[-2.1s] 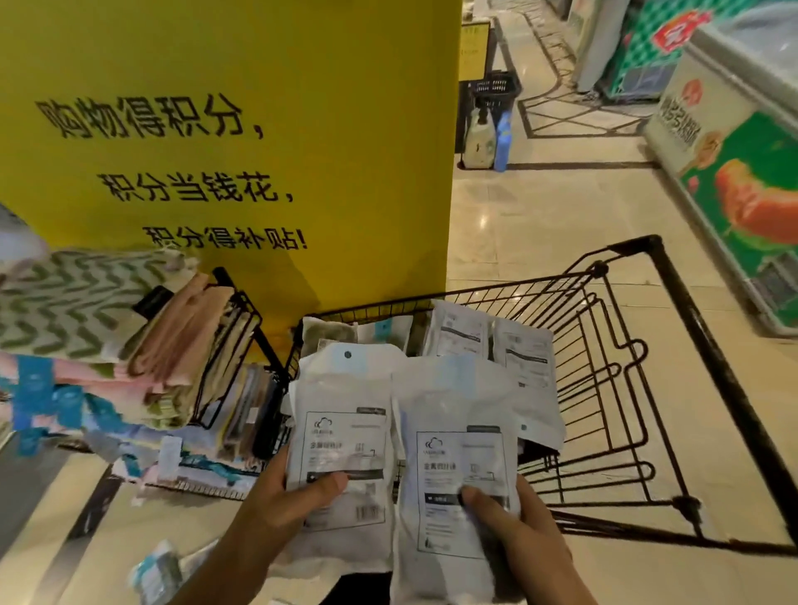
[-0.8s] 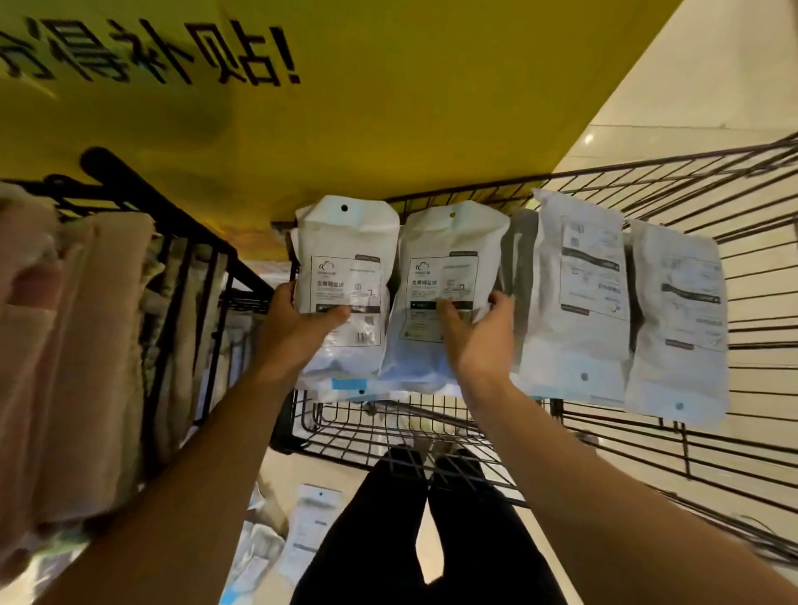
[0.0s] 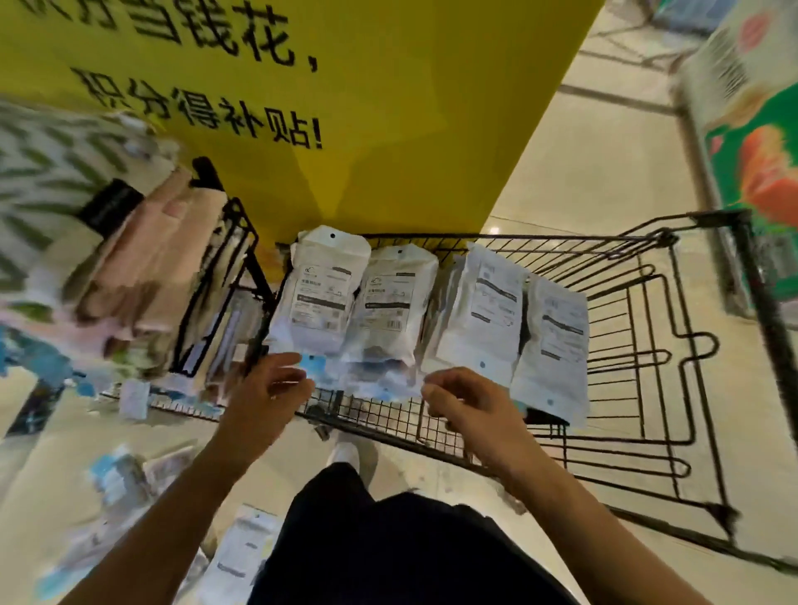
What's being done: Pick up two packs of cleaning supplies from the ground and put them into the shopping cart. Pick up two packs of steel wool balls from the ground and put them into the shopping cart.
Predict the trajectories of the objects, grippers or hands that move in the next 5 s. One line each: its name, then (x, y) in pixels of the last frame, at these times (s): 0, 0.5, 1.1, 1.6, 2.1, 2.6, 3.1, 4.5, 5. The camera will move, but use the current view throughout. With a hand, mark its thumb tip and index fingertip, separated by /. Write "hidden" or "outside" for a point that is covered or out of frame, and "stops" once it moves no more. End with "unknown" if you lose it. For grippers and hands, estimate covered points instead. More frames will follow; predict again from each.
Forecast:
clear pack of steel wool balls: hidden (79, 572) (79, 572) (79, 572) (79, 572) (79, 572) (79, 572) (84, 585) outside
clear pack of steel wool balls: hidden (150, 602) (150, 602) (150, 602) (150, 602) (150, 602) (150, 602) (153, 592) outside
left hand: (309, 387)/(304, 363) outside/(257, 577) outside outside outside outside outside (79, 591)/(67, 581) outside
right hand: (425, 384)/(423, 388) (470, 485)/(464, 485) outside outside outside outside outside (151, 592)/(166, 590) outside

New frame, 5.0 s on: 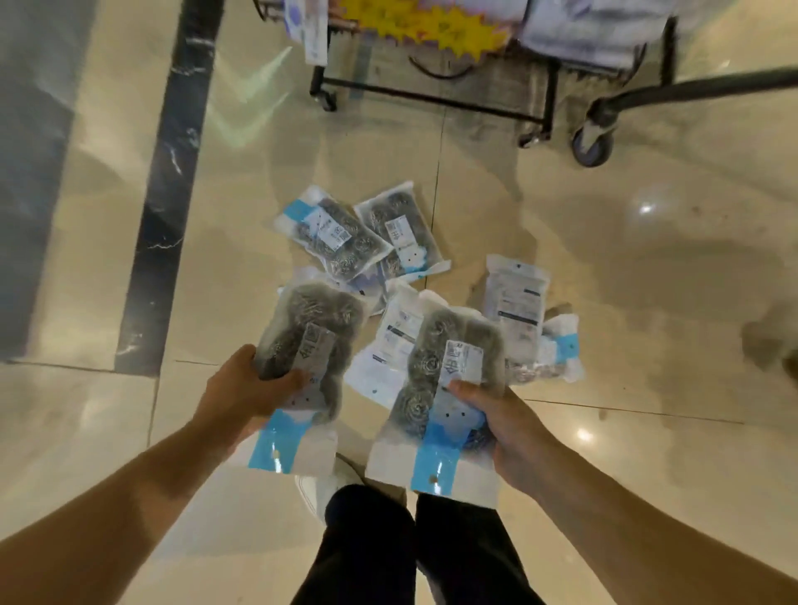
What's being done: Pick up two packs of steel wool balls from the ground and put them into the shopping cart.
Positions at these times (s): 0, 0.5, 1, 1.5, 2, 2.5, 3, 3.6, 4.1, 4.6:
clear pack of steel wool balls: (303, 372) hidden hidden hidden hidden hidden hidden hidden hidden outside
clear pack of steel wool balls: (445, 399) hidden hidden hidden hidden hidden hidden hidden hidden outside

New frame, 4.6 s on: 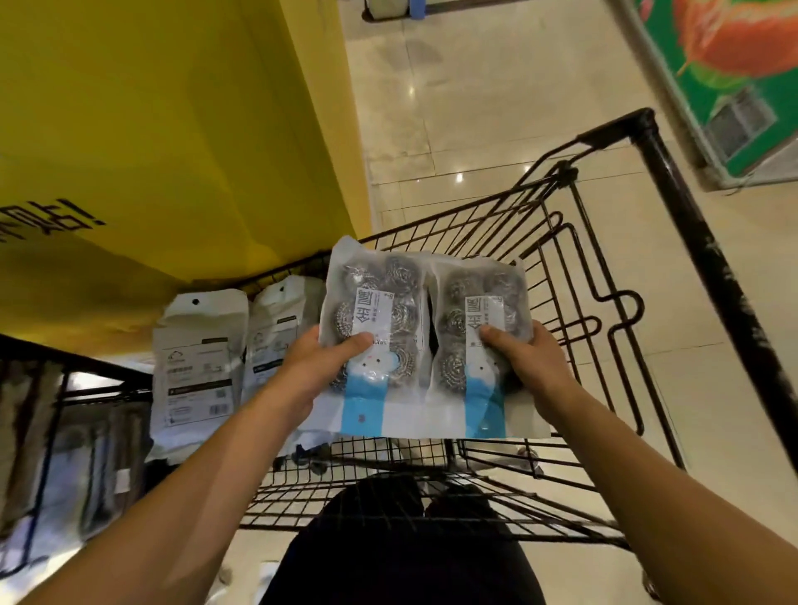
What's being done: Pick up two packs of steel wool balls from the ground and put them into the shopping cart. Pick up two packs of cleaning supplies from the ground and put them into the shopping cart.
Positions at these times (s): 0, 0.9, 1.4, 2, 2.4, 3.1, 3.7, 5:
left hand: (370, 337)/(360, 330) (277, 552)/(267, 544) outside outside outside outside outside outside
right hand: (483, 329)/(495, 326) (494, 484)/(499, 487) outside outside outside outside outside outside

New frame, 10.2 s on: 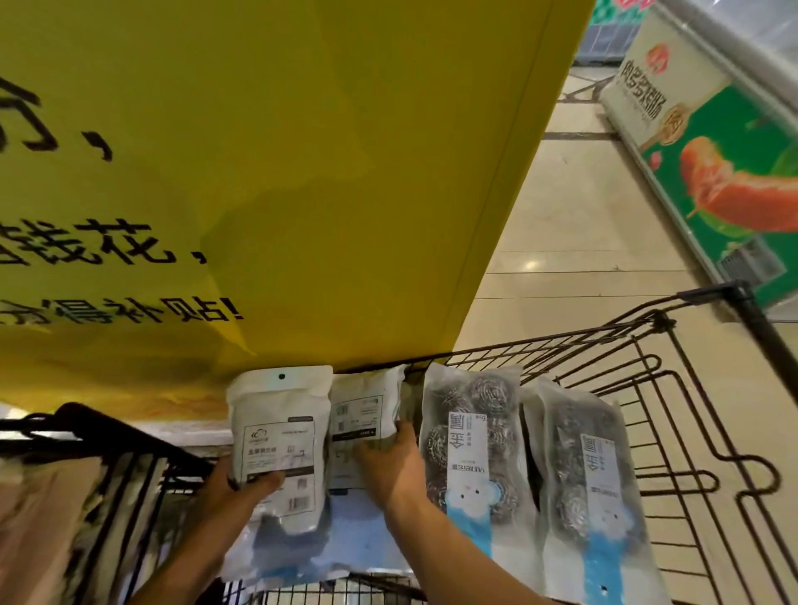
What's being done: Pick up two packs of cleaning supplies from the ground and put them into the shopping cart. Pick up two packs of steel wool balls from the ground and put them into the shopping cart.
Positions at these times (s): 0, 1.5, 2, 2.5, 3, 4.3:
white cleaning supply pack: (282, 455) (289, 543) stops
white cleaning supply pack: (365, 449) (378, 503) stops
left hand: (282, 483)/(263, 453) outside outside unknown
right hand: (355, 451)/(380, 426) outside outside unknown

